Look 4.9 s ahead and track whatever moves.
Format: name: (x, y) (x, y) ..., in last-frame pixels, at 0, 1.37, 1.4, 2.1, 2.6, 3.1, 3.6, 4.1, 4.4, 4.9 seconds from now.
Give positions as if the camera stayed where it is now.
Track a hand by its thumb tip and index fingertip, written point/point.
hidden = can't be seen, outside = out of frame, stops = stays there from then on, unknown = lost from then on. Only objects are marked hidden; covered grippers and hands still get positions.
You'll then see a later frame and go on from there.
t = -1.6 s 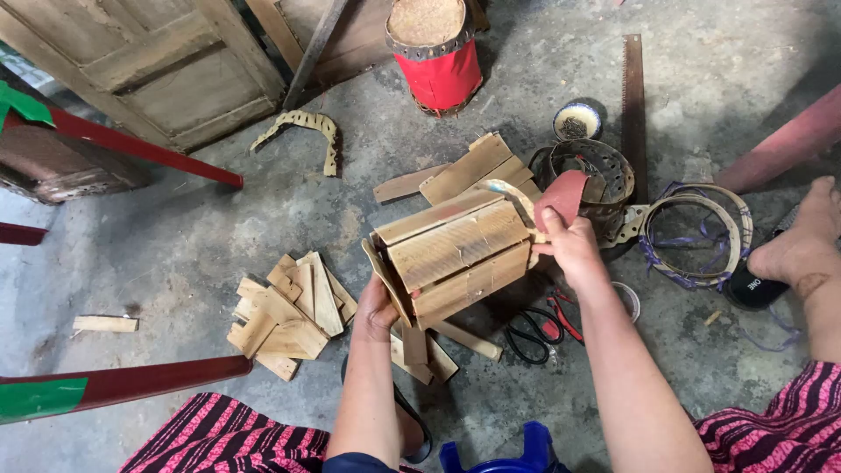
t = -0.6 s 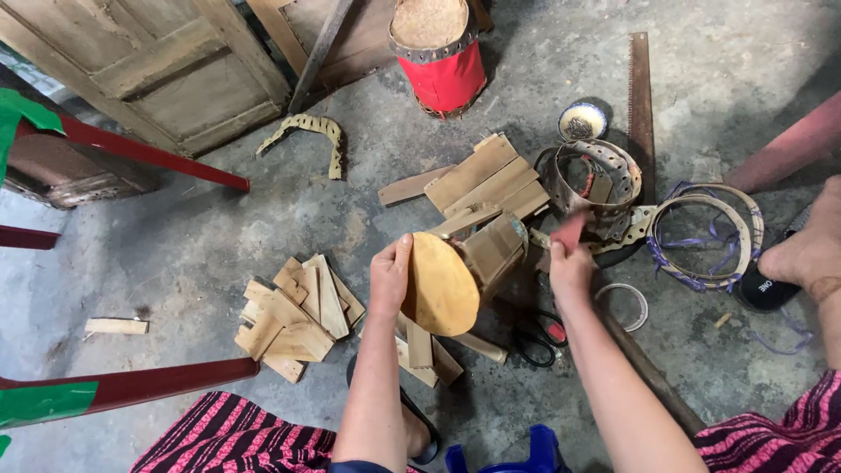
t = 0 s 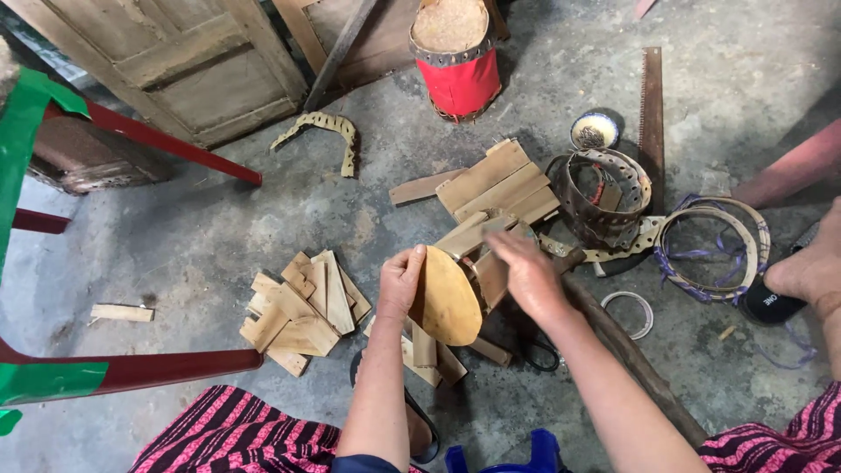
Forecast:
reddish sandpaper piece: (498, 229) (487, 238) (498, 234) (468, 249) (478, 241) (470, 255) (468, 257) (521, 240) (466, 261) (480, 256)
left hand: (420, 247)/(427, 261) (424, 248)/(432, 261) (426, 249)/(433, 261) (426, 250)/(433, 262) (454, 245)/(450, 264) (430, 236)/(438, 242) (414, 234)/(425, 243) (415, 240)/(427, 249) (412, 241)/(424, 249) (422, 243)/(433, 252)
right hand: (514, 260)/(486, 239) (515, 263)/(477, 242) (518, 261)/(482, 240) (499, 270)/(463, 252) (501, 258)/(482, 241) (468, 275)/(466, 243) (455, 287)/(462, 256) (533, 255)/(522, 243) (472, 282)/(460, 268) (482, 274)/(473, 264)

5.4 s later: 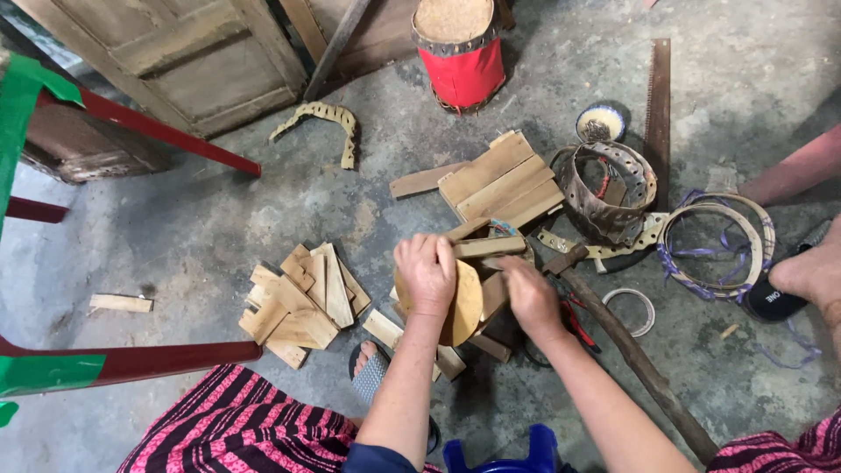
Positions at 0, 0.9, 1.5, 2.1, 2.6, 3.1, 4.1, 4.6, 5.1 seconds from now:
reddish sandpaper piece: (495, 263) (496, 256) (502, 235) (480, 238) (478, 234) (482, 242) (478, 243) stops
left hand: (442, 240)/(446, 251) (428, 235)/(435, 250) (442, 238)/(446, 252) (443, 239)/(446, 248) (457, 251)/(466, 245) (438, 248)/(453, 240) (469, 250)/(459, 222) (455, 256)/(434, 220) (415, 245)/(373, 226)
right hand: (505, 273)/(494, 266) (501, 283)/(498, 262) (511, 259)/(506, 257) (494, 252)/(484, 250) (494, 227)/(484, 233) (490, 228)/(484, 242) (481, 246)/(487, 258) (478, 246)/(479, 257) (493, 247)/(486, 257)

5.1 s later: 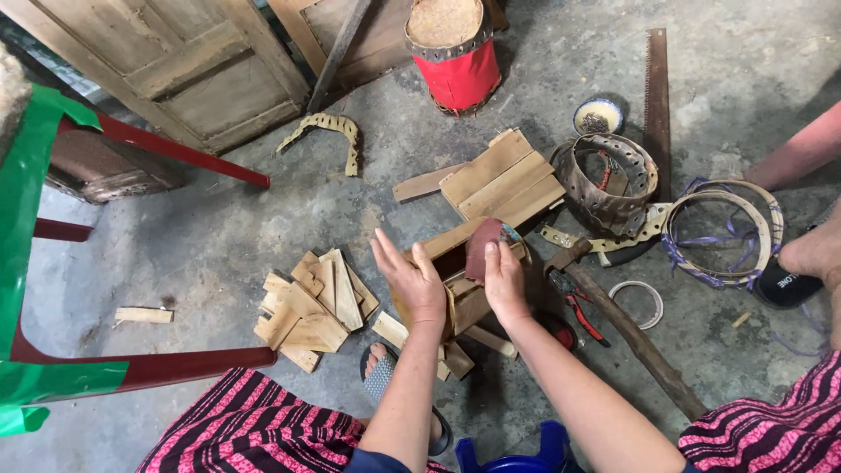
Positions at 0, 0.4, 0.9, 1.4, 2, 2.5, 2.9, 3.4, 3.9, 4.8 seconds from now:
wooden slatted drum body: (464, 276) (463, 277) (464, 276) (459, 270) (456, 266) (455, 266) (449, 269) (454, 247) (471, 194) (492, 185)
reddish sandpaper piece: (482, 247) (494, 247) (493, 249) (507, 243) (477, 251) (543, 224) (511, 228) (522, 200) (546, 147) (540, 173)
left hand: (416, 244)/(375, 228) (441, 247)/(395, 228) (460, 278)/(426, 221) (441, 263)/(416, 215) (425, 264)/(397, 223) (407, 264)/(360, 252) (394, 272)/(369, 270) (393, 264)/(373, 238) (415, 219)/(387, 198) (473, 212)/(466, 201)
right hand: (496, 244)/(490, 254) (507, 243)/(494, 256) (511, 244)/(503, 252) (501, 270)/(502, 252) (483, 280)/(470, 252) (544, 239)/(540, 246) (513, 243)/(509, 249) (522, 217)/(514, 213) (550, 168)/(545, 165) (506, 215)/(490, 198)

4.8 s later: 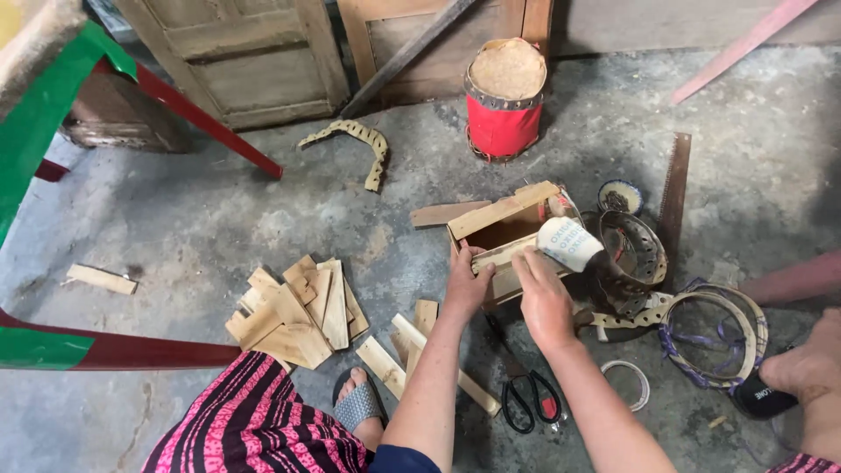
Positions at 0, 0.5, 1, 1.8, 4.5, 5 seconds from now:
reddish sandpaper piece: (569, 243) (583, 248) (591, 249) (530, 255) (544, 252) (543, 252)
left hand: (491, 262)/(486, 249) (504, 268)/(497, 254) (503, 268)/(497, 255) (501, 268)/(495, 254) (276, 35)/outside unknown
right hand: (524, 274)/(515, 253) (554, 275)/(571, 247) (589, 269)/(580, 264) (519, 280)/(517, 258) (536, 274)/(533, 251) (534, 274)/(532, 252)

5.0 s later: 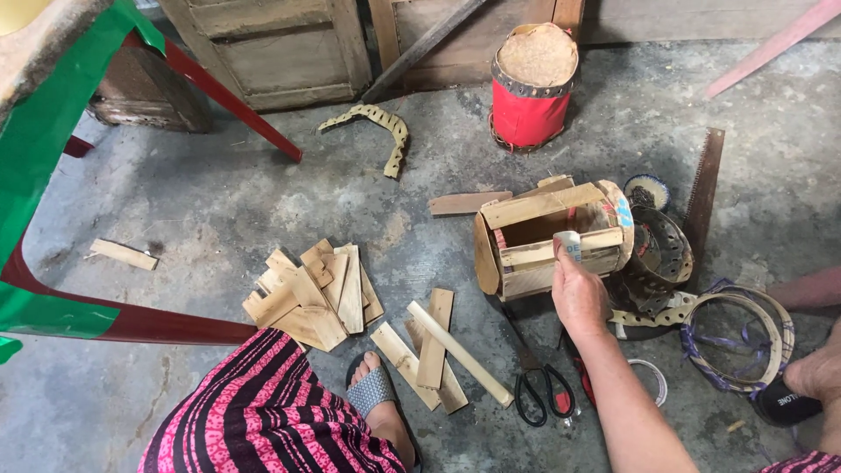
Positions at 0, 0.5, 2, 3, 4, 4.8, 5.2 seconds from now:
reddish sandpaper piece: (568, 246) (571, 242) (645, 240) (642, 263) (535, 243) (601, 243) (606, 247)
right hand: (557, 268)/(556, 245) (560, 269)/(558, 243) (661, 237)/(665, 232) (657, 257)/(661, 261) (530, 268)/(523, 263) (582, 266)/(583, 248) (587, 272)/(589, 245)

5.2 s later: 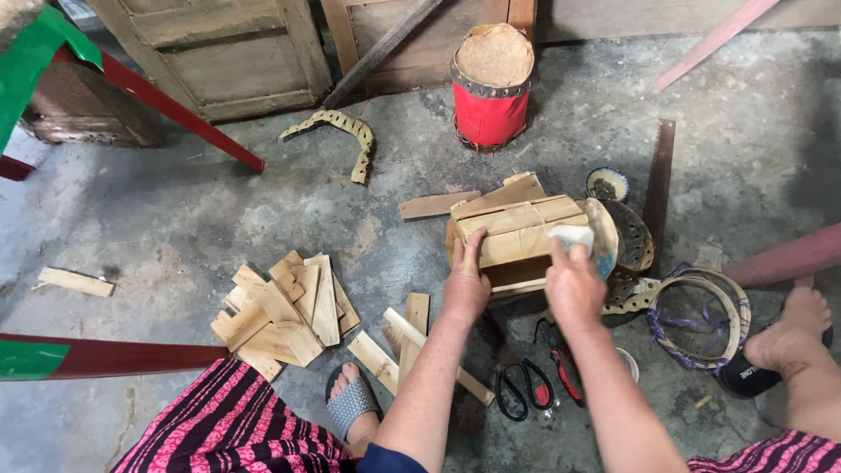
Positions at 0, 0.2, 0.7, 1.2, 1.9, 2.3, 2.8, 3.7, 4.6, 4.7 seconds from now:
reddish sandpaper piece: (572, 238) (587, 240) (595, 223) (585, 218) (505, 227) (512, 225) (596, 214) (669, 216) (621, 221) (625, 212)
left hand: (481, 277)/(485, 228) (485, 279)/(489, 228) (483, 279)/(487, 230) (486, 280)/(491, 230) (485, 276)/(476, 220) (485, 272)/(480, 220) (485, 274)/(481, 223) (479, 279)/(483, 225) (499, 278)/(490, 233) (501, 270)/(491, 224)
right hand: (556, 263)/(556, 237) (570, 267)/(571, 241) (585, 252)/(595, 221) (576, 244)/(562, 228) (508, 250)/(496, 234) (516, 247)/(502, 233) (591, 233)/(576, 218) (671, 223)/(674, 206) (607, 229)/(617, 221) (610, 222)/(620, 213)

